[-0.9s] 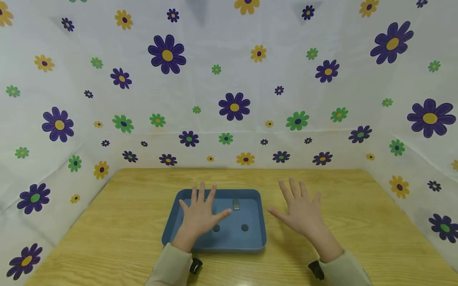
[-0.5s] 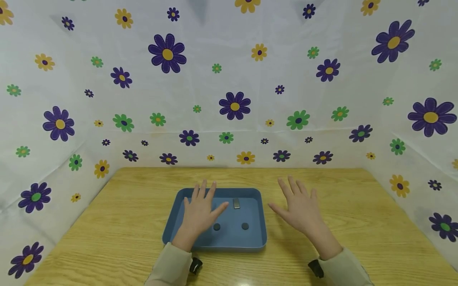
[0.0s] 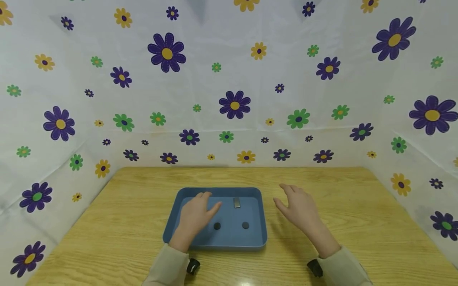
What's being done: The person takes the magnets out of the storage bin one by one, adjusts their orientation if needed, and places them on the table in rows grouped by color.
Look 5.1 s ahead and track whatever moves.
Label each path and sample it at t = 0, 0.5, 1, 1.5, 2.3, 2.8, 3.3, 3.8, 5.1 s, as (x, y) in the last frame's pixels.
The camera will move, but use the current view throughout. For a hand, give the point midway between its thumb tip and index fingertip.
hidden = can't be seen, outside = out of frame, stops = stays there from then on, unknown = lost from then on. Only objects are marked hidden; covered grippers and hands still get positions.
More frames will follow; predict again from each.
left hand: (218, 197) (208, 197) (189, 194) (180, 201) (177, 210) unknown
right hand: (278, 190) (274, 191) (264, 190) (253, 191) (237, 195) (235, 199) (236, 205) stops

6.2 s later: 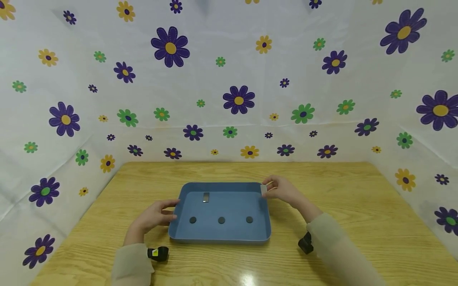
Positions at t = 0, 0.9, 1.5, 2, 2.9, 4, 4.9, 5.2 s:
silver rectangular magnet: (263, 190) (279, 194) stops
right hand: (263, 189) (278, 191) (280, 193) (282, 193) (282, 194) (277, 182) (261, 175) (253, 171)

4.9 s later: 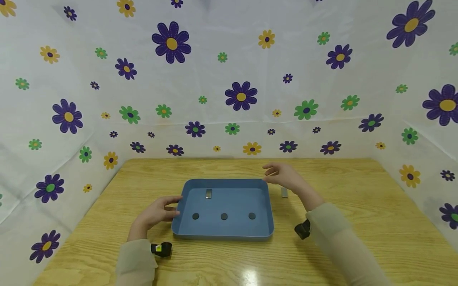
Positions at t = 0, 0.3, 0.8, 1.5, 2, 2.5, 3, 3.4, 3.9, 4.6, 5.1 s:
right hand: (263, 172) (255, 168) (239, 163) (221, 169) (211, 179) (206, 187) (208, 191) (209, 196) stops

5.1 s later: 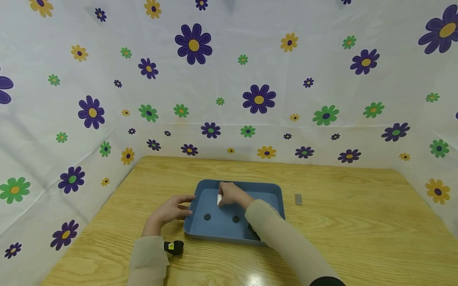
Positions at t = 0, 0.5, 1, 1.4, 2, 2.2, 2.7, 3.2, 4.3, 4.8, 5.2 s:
silver rectangular magnet: (220, 199) (219, 200) (221, 198) (219, 195) (226, 183) (234, 181) (259, 182) (293, 188) (325, 199) stops
right hand: (221, 198) (221, 198) (222, 196) (221, 193) (228, 182) (234, 180) (259, 181) (292, 187) (324, 197) stops

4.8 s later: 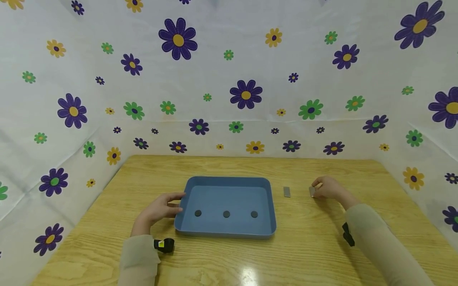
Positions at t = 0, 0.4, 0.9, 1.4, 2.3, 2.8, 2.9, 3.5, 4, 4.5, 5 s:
right hand: (312, 189) (312, 189) (312, 188) (302, 185) (271, 190) (258, 195) (258, 196) (255, 204) (255, 208) (255, 212) (256, 214)

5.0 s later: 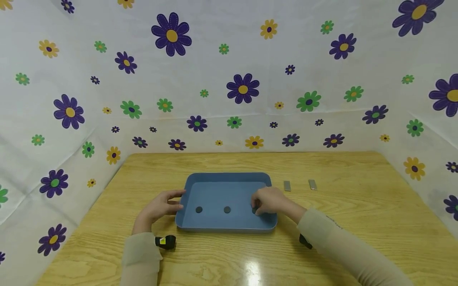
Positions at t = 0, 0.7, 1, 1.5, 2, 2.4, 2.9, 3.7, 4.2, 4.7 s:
black round magnet: (254, 209) (253, 200) (257, 195) (279, 194) (285, 197) (282, 201) (282, 202) (283, 204) (283, 204) hidden
right hand: (255, 210) (254, 199) (258, 196) (278, 194) (285, 196) (282, 200) (282, 201) (278, 193) (264, 193) (242, 195)

